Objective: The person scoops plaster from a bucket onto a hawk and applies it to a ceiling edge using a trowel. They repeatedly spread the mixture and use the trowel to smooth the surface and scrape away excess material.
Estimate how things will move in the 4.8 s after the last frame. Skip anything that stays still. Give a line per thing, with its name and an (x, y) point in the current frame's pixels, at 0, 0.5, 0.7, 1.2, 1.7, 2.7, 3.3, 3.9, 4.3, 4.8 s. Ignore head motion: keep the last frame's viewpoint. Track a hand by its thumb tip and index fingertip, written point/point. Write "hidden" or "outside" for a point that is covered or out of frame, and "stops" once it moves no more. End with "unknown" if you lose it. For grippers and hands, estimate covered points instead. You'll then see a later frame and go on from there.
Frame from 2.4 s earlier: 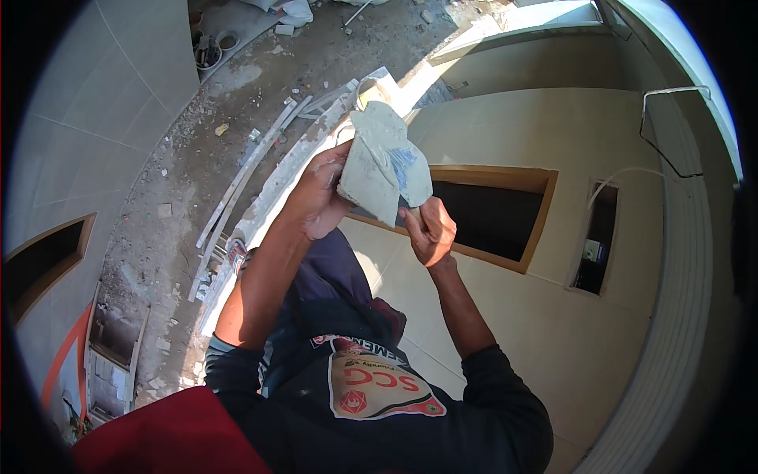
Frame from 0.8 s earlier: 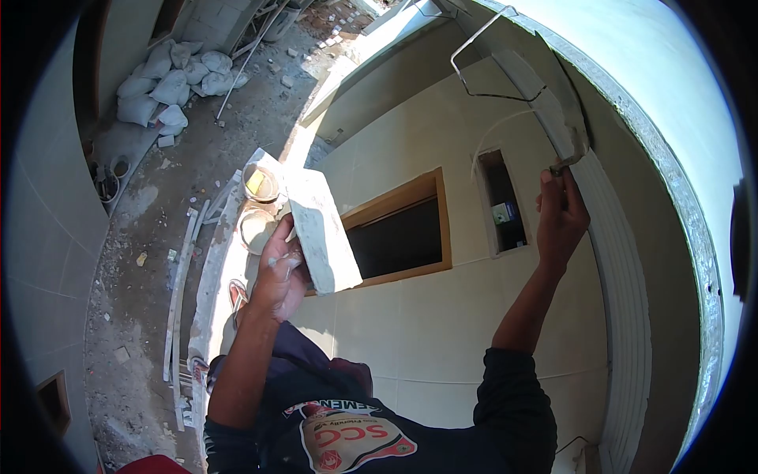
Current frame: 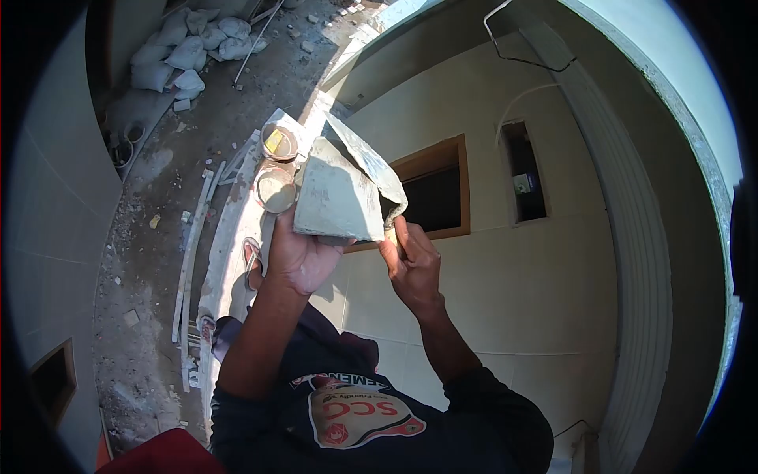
rectangular plastering hawk (float): (336, 196) (294, 178) (305, 222) (285, 160) (400, 212) (251, 256) (250, 261) (248, 266) (244, 263) (327, 226)
pointed trowel with wooden handle: (373, 168) (387, 184) (348, 190) (393, 200) (467, 166) (553, 58) (631, 159) (541, 40) (600, 112) (635, 248)
left hand: (288, 186)/(326, 169) (261, 174)/(290, 158) (287, 192)/(314, 178) (257, 166)/(280, 144) (370, 224)/(394, 177) (232, 271)/(236, 243) (230, 275)/(235, 247) (236, 284)/(236, 252) (232, 278)/(233, 248) (313, 255)/(316, 201)
right hand: (380, 235)/(393, 216) (408, 248)/(415, 234) (409, 222)/(379, 233) (426, 265)/(417, 256) (470, 211)/(482, 200) (534, 99)/(551, 92) (575, 194)/(592, 180) (536, 81)/(549, 78) (567, 151)/(581, 142) (579, 261)/(589, 248)

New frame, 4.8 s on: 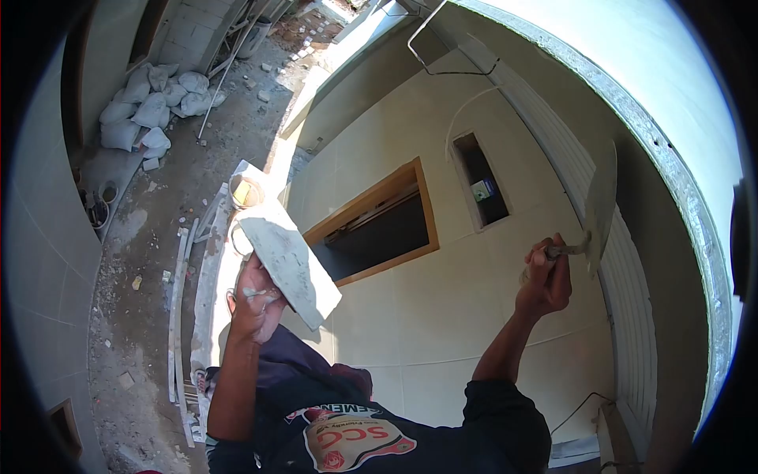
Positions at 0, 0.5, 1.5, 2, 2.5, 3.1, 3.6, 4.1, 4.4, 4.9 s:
rectangular plastering hawk (float): (288, 261) (465, 57) (607, 264) (416, 70) (535, 111) (539, 118) (549, 122) (551, 127) (541, 119) (540, 123)
pointed trowel with wooden handle: (598, 216) (515, 255) (436, 235) (448, 190) (489, 74) (489, 70) (491, 74) (512, 78) (486, 58) (479, 40)
bent metal rod clamp: (418, 57) (418, 57) (418, 57) (418, 57) (478, 40) (476, 38) (481, 39) (484, 35) (470, 29) (475, 28)
left hand: (278, 289)/(276, 239) (464, 75)/(461, 47) (542, 317)/(592, 237) (407, 83)/(411, 54) (498, 138)/(529, 106) (490, 148)/(526, 111) (510, 153)/(532, 115) (495, 155)/(532, 121) (490, 151)/(528, 116) (493, 153)/(528, 106)
right hand: (542, 246)/(551, 231) (489, 286)/(494, 276) (442, 267)/(443, 260) (440, 217)/(440, 216) (478, 111)/(479, 109) (478, 100)/(484, 91) (476, 106)/(482, 98) (486, 113)/(494, 104) (473, 95)/(481, 84) (467, 83)/(474, 73)

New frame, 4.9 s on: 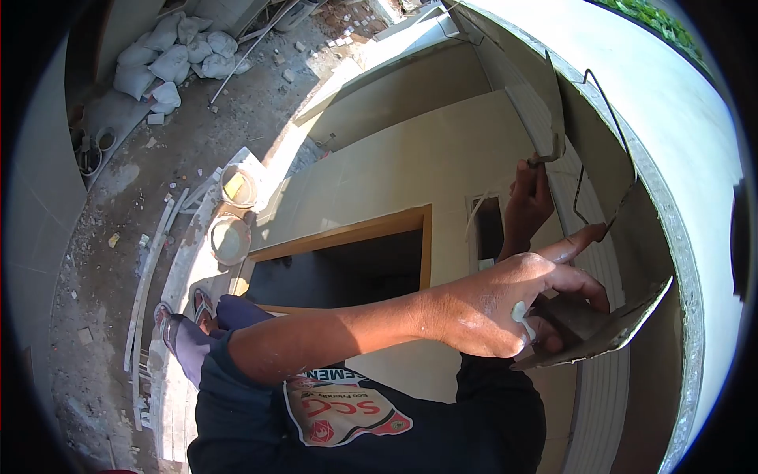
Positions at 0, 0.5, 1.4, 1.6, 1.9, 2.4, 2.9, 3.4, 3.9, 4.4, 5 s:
rectangular plastering hawk (float): (602, 329) (601, 330) (599, 333) (603, 333) (597, 336) (595, 338) (599, 340) (598, 339) (594, 343) (597, 344) (599, 347)
pointed trowel with wooden handle: (553, 118) (529, 105) (531, 98) (559, 121) (536, 98) (532, 99) (513, 103) (566, 131) (561, 146) (528, 118) (570, 145)
left hand: (534, 333)/(601, 299) (532, 330)/(593, 312) (528, 332)/(598, 319) (527, 342)/(594, 322) (525, 346)/(606, 274) (515, 339)/(596, 285) (522, 353)/(609, 280) (520, 340)/(596, 314) (521, 337)/(607, 268) (525, 350)/(599, 261) (529, 346)/(607, 233)
right hand: (521, 165)/(533, 154) (503, 143)/(514, 137) (505, 132)/(513, 127) (520, 161)/(526, 151) (513, 139)/(517, 134) (510, 135)/(516, 134) (499, 142)/(508, 139) (518, 170)/(531, 159) (526, 178)/(537, 171) (506, 161)/(511, 160) (524, 189)/(532, 179)

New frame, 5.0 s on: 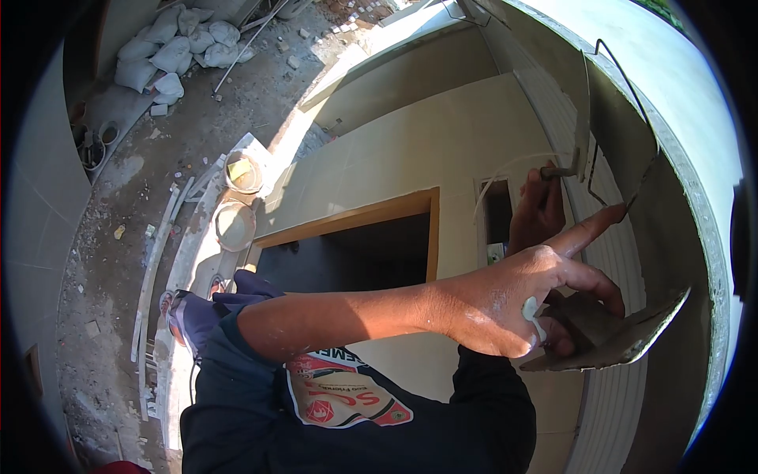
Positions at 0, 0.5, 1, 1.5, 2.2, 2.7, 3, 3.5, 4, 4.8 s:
rectangular plastering hawk (float): (616, 334) (609, 333) (608, 332) (610, 334) (545, 250) (414, 112) (443, 88) (488, 54) (516, 32) (493, 36)
pointed trowel with wooden handle: (582, 124) (547, 81) (546, 75) (540, 72) (485, 178) (531, 259) (531, 215) (536, 235) (565, 239) (560, 213)
bent metal rod clamp: (642, 180) (639, 183) (639, 182) (641, 183) (535, 150) (535, 150) (535, 150) (558, 161) (614, 186) (632, 193)
left hand: (542, 331)/(624, 210) (530, 338)/(616, 203) (526, 330)/(617, 259) (532, 340)/(624, 282) (487, 271)/(544, 226) (415, 160)/(417, 106) (449, 108)/(438, 73) (489, 74)/(478, 45) (509, 40)/(512, 19) (490, 47)/(492, 24)
right hand: (534, 169)/(542, 159) (523, 118)/(531, 113) (520, 118)/(527, 111) (516, 115)/(520, 114) (473, 234)/(474, 225) (497, 270)/(490, 267) (529, 220)/(515, 217) (563, 233)/(560, 216) (590, 243)/(584, 190) (591, 245)/(594, 207)

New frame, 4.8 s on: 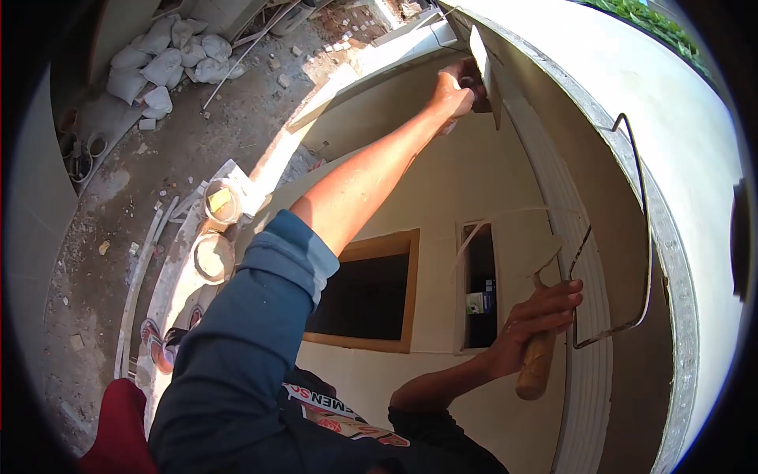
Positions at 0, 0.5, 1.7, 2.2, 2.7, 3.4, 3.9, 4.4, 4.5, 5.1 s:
rectangular plastering hawk (float): (484, 77) (542, 128) (273, 228) (277, 244) (256, 187) (271, 183) (274, 177) (248, 204) (255, 209) (239, 215)
pointed trowel with wooden handle: (540, 284) (550, 286) (337, 294) (383, 244) (292, 301) (319, 264) (303, 265) (529, 284) (543, 270) (552, 267)
bent metal rod clamp: (611, 332) (621, 336) (476, 196) stops
left hand: (479, 89)/(485, 63) (520, 144)/(538, 118) (262, 252)/(271, 213) (286, 269)/(275, 226) (269, 207)/(249, 182) (267, 201)/(254, 175) (267, 191)/(254, 168) (261, 225)/(240, 196) (263, 234)/(244, 203) (250, 245)/(227, 213)
right hand: (569, 317)/(576, 281) (576, 319)/(582, 282) (350, 324)/(360, 328) (384, 314)/(355, 313) (336, 327)/(329, 350) (347, 303)/(354, 292) (327, 309)/(335, 300) (483, 320)/(491, 304) (504, 314)/(512, 298) (518, 311)/(529, 300)

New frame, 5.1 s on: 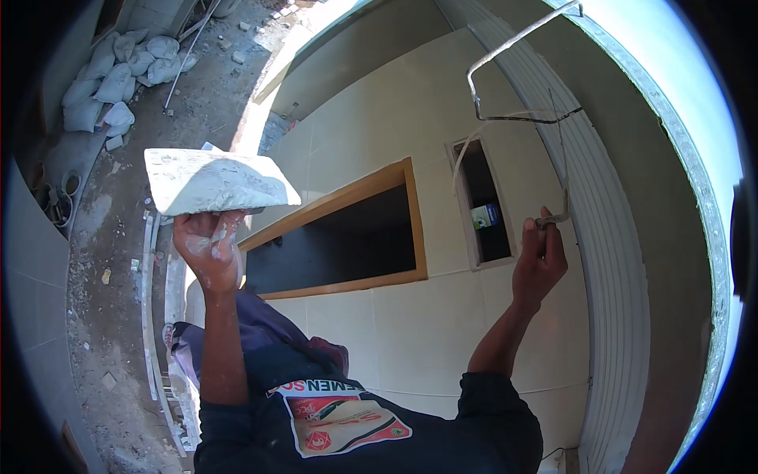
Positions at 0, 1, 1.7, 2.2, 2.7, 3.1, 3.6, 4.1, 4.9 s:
rectangular plastering hawk (float): (219, 181) (270, 155) (313, 177) (363, 154) (323, 202) (283, 210) (285, 212) (310, 216) (316, 217)
pointed trowel with wooden handle: (559, 172) (392, 193) (568, 153) (590, 206) (605, 156) (546, 115) (616, 193) (541, 122) (619, 347)
left hand: (238, 209)/(207, 183) (290, 196)/(263, 157) (325, 211)/(297, 168) (380, 198)/(356, 146) (337, 236)/(314, 192) (293, 242)/(263, 194) (293, 240)/(267, 194) (321, 246)/(303, 208) (323, 244)/(306, 207)
right hand: (533, 221)/(542, 209) (400, 250)/(410, 253) (518, 213)/(525, 194) (546, 246)/(550, 234) (549, 198)/(554, 186) (519, 172)/(528, 163) (555, 219)/(559, 208) (506, 179)/(515, 170) (549, 335)/(556, 311)

